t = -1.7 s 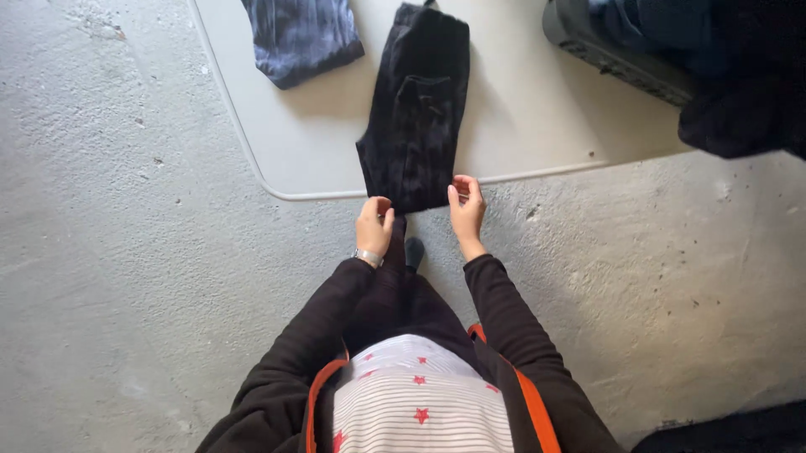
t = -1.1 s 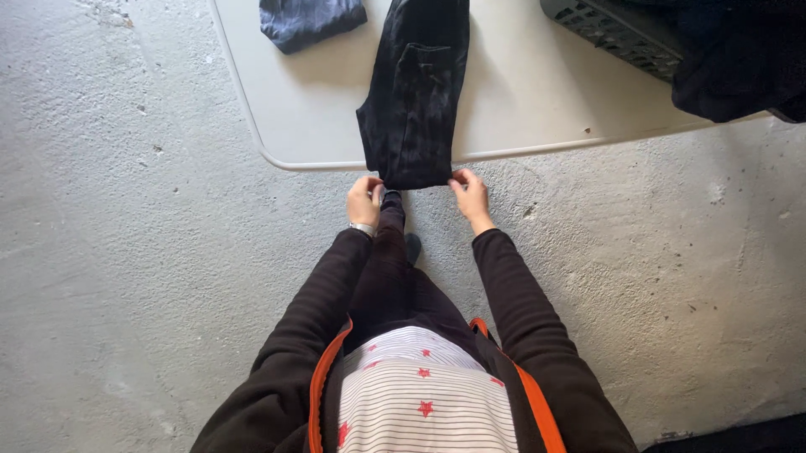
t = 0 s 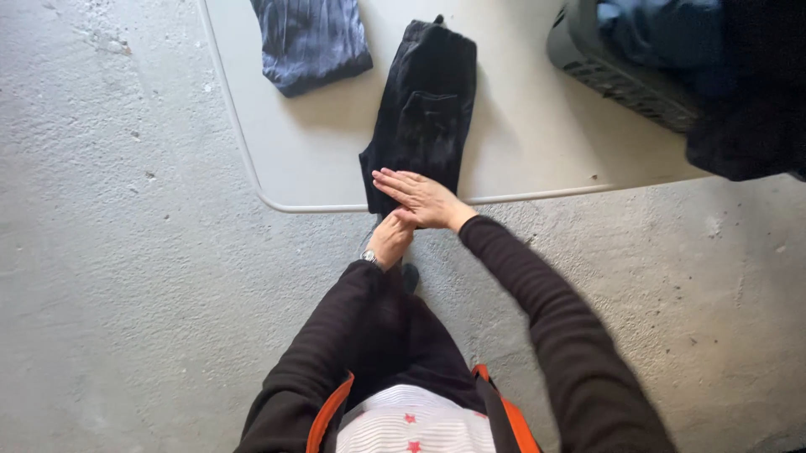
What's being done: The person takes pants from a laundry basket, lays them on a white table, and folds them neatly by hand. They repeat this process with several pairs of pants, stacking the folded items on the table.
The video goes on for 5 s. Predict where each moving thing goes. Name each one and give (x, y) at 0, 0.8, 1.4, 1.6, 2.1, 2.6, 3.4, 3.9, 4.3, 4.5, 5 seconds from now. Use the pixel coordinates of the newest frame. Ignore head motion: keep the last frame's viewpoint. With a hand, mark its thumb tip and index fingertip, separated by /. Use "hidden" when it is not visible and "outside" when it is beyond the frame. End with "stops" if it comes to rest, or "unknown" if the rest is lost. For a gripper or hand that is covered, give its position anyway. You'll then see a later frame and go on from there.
left hand: (411, 229)/(417, 217) (409, 231)/(417, 218) (403, 221)/(424, 208) (406, 228)/(419, 220) (411, 127)/(414, 114) (411, 56)/(409, 55) (437, 112)/(434, 75) (438, 132)/(434, 94) (425, 130)/(413, 87) (410, 155)/(395, 119) (415, 199)/(404, 165)
right hand: (391, 213)/(374, 184) (383, 217)/(361, 191) (390, 157)/(372, 123) (405, 217)/(406, 168) (457, 149)/(468, 139) (513, 82)/(512, 83) (423, 102)/(443, 67) (437, 113)/(457, 81) (441, 127)/(456, 93) (456, 175)/(466, 147) (408, 208)/(417, 170)

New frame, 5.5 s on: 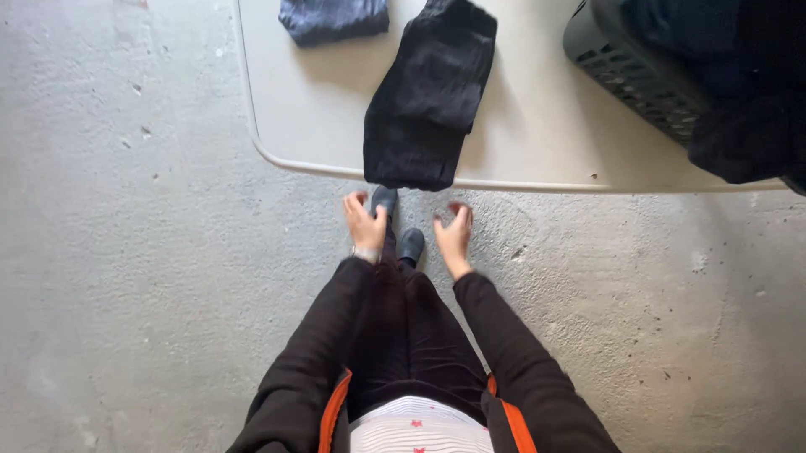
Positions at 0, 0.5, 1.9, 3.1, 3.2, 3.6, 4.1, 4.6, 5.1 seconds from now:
black velvet pants: (428, 98) (426, 132) (425, 90) (415, 89) (417, 97) (417, 94) (417, 96) (416, 92) (458, 76)
left hand: (381, 206)/(364, 193) (395, 243)/(384, 240) (399, 150)/(393, 138) (412, 182)/(411, 144) (409, 183)/(403, 144) (417, 173)/(409, 133) (395, 201)/(359, 172) (398, 187)/(378, 175) (462, 39)/(450, 44)
right hand: (435, 219)/(452, 203) (409, 245)/(418, 246) (432, 164)/(433, 163) (405, 179)/(413, 144) (412, 184)/(420, 150) (407, 176)/(413, 138) (404, 166)/(405, 135) (419, 129)/(404, 115) (514, 77)/(465, 79)

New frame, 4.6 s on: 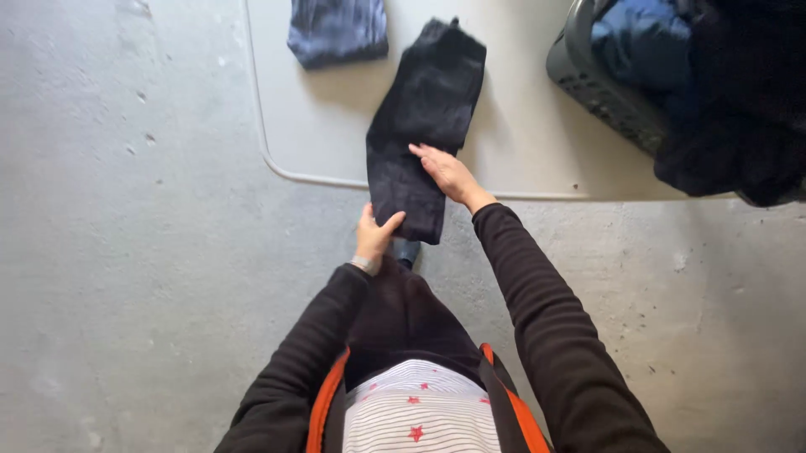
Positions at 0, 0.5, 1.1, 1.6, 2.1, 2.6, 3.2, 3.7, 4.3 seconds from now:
black velvet pants: (422, 126) (456, 116) (461, 113) (455, 99) (456, 113) (451, 107) (451, 121) (454, 142) (362, 15)
left hand: (404, 211)/(384, 199) (463, 76)/(451, 79) (461, 60)/(441, 72) (464, 106)/(471, 65) (466, 99)/(468, 60) (459, 129)/(454, 89) (426, 144)/(407, 115) (434, 143)/(424, 139) (325, 20)/outside
right hand: (424, 159)/(409, 145) (511, 112)/(466, 112) (507, 83)/(506, 94) (472, 66)/(485, 41) (464, 125)/(489, 96) (453, 93)/(470, 61) (472, 148)/(498, 135) (473, 130)/(474, 133) (374, 0)/outside

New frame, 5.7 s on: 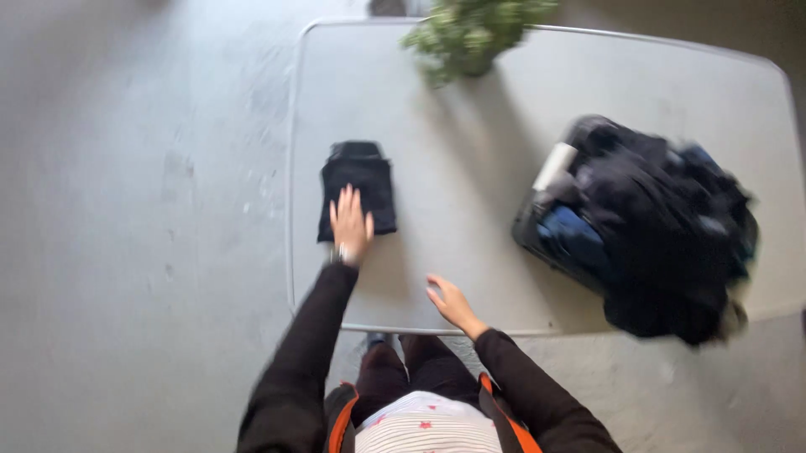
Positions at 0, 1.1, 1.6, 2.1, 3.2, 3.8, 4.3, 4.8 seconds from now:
dark navy cargo work pants: (661, 226) (661, 226) (689, 225) outside outside outside outside outside
left hand: (370, 218)/(358, 193) (627, 232)/(613, 176) (642, 173)/(644, 155) outside outside outside outside outside
right hand: (426, 290)/(424, 276) (647, 362)/(638, 353) (719, 324)/(714, 318) (743, 318)/(733, 307) (677, 363)/(673, 352) outside outside outside

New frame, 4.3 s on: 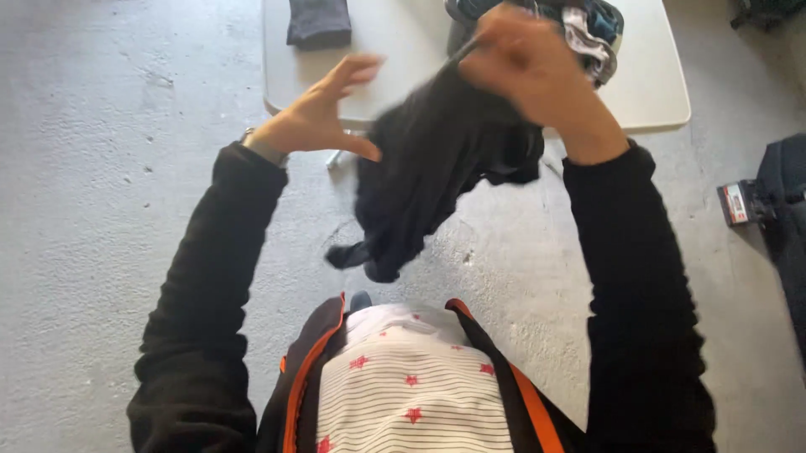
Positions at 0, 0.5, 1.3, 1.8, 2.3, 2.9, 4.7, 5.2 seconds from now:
dark navy cargo work pants: (435, 157) (438, 208) (508, 194) (513, 206) (475, 205) (417, 127) (459, 102) (422, 88)
left hand: (376, 160)/(380, 73) (498, 150)/(462, 128) (391, 124)/(379, 125) (394, 170)/(367, 151) (350, 154)/(334, 136) (335, 28)/(306, 27) (358, 100)/(360, 91) (419, 205)/(426, 173)
right hand: (468, 65)/(486, 61) (496, 225)/(497, 205) (618, 148)/(680, 164) (622, 182)/(648, 176) (649, 160)/(639, 141) (556, 50)/(574, 45) unknown

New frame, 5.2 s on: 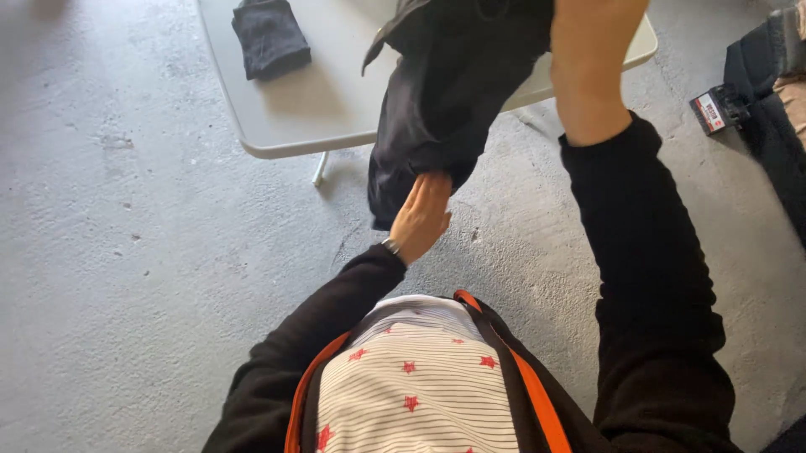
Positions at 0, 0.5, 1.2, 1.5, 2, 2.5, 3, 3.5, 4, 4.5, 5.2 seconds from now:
dark navy cargo work pants: (441, 101) (415, 122) (429, 138) (420, 129) (362, 58) (343, 68) (339, 58) (337, 49) (343, 93) (345, 105) (349, 121)
left hand: (447, 207)/(449, 177) (479, 228)/(473, 185) (355, 172)/(362, 141) (331, 179)/(341, 155) (315, 102)/(318, 83) (305, 95)/(298, 89) (338, 30)/(320, 17) (308, 42)/(308, 41) (320, 155)/(307, 156) (309, 170)/(306, 175) (352, 206)/(342, 202)
right hand: outside (438, 38)/(471, 24) (517, 62)/(546, 50) (507, 55)/(529, 40) outside outside (338, 31)/(343, 16) (396, 68)/(394, 68) (391, 170)/(399, 168) (393, 174)/(401, 174) (376, 210)/(382, 204)

